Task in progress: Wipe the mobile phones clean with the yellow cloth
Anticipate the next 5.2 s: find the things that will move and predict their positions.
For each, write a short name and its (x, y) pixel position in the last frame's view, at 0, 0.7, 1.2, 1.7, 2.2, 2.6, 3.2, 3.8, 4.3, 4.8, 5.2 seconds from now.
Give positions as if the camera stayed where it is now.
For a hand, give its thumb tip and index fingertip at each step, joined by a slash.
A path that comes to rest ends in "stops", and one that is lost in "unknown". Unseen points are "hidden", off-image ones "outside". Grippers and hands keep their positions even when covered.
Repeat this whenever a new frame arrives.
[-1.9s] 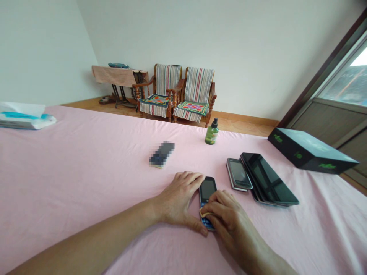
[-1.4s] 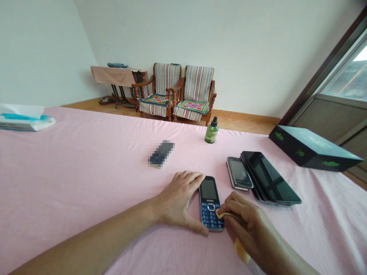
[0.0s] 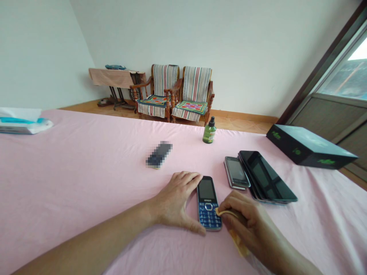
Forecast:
yellow cloth: (224, 215) (207, 214) (210, 211) (225, 218) (210, 218) (207, 218) (200, 220) (226, 218) (221, 219) (210, 219) (201, 220)
right hand: (225, 211)/(220, 218) (209, 211)/(204, 221) (212, 208)/(205, 216) (228, 219)/(222, 229) (212, 217)/(207, 228) (209, 217)/(205, 227) (202, 219)/(197, 231) (223, 218)/(222, 225) (221, 217)/(218, 231) (211, 220)/(211, 238) (211, 224)/(202, 234)

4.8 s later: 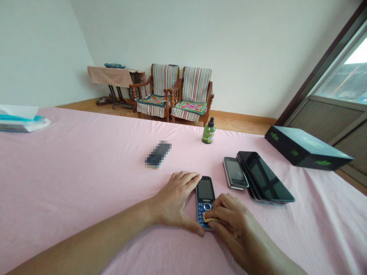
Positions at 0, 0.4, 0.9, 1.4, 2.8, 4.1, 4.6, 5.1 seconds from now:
yellow cloth: (209, 219) (199, 220) (221, 216) (217, 222) (219, 214) (232, 214) (227, 227) (222, 215)
right hand: (209, 220)/(210, 238) (209, 224)/(200, 234) (224, 215)/(214, 221) (225, 224)/(217, 236) (217, 205)/(217, 217) (229, 198)/(230, 212) (218, 201)/(222, 220) (220, 206)/(216, 206)

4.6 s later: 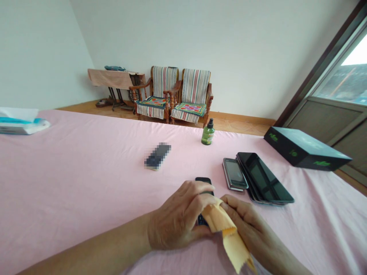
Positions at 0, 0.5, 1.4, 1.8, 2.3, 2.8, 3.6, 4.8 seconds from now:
yellow cloth: (227, 229) (221, 217) (226, 217) (219, 213) (221, 219) (208, 234) (220, 229) (226, 220)
left hand: (218, 232)/(220, 205) (200, 198)/(210, 200) (205, 213)/(214, 218) (200, 212)/(203, 219) (209, 214)/(212, 210) (221, 216)/(211, 218) (218, 211)/(235, 211) (213, 246)/(205, 180)
right hand: (218, 203)/(222, 222) (219, 207)/(216, 208) (229, 200)/(219, 213) (243, 207)/(239, 199) (234, 207)/(231, 211) (221, 217)/(217, 223) (204, 231)/(211, 216) (219, 220)/(218, 231)

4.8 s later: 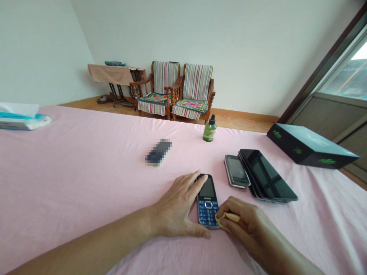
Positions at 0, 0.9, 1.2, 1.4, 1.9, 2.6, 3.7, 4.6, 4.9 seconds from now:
yellow cloth: (227, 217) (225, 223) (221, 223) (219, 223) (219, 224) (210, 226) (222, 212) (223, 224) (222, 217)
right hand: (220, 217)/(219, 227) (223, 225)/(218, 237) (223, 225)/(214, 237) (221, 227)/(210, 238) (221, 227)/(214, 238) (213, 226)/(205, 238) (221, 212)/(215, 224) (224, 224)/(216, 237) (224, 218)/(216, 231)

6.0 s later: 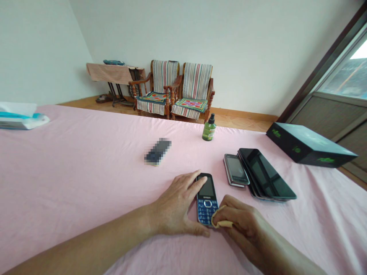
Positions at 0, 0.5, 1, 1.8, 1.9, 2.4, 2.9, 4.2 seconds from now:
yellow cloth: (221, 222) (227, 218) (226, 219) (204, 219) (204, 220) (214, 219) (232, 222) (210, 224)
right hand: (221, 222)/(213, 236) (225, 216)/(220, 229) (226, 219)/(221, 235) (207, 220)/(206, 234) (206, 219)/(205, 234) (220, 223)/(211, 232) (230, 220)/(223, 235) (214, 227)/(209, 240)

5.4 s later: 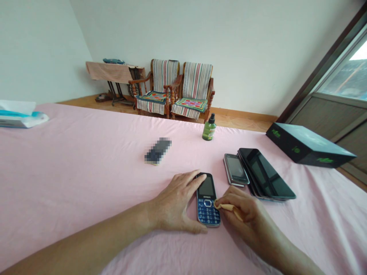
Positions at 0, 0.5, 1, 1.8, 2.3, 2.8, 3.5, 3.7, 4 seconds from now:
yellow cloth: (227, 208) (231, 210) (227, 211) (222, 209) (221, 210) (223, 207) (219, 202) (223, 211) (224, 202)
right hand: (224, 208)/(217, 217) (226, 213)/(220, 220) (225, 213)/(217, 220) (221, 209)/(215, 220) (221, 211)/(214, 223) (223, 209)/(215, 219) (219, 203)/(214, 215) (219, 211)/(216, 223) (220, 200)/(213, 210)

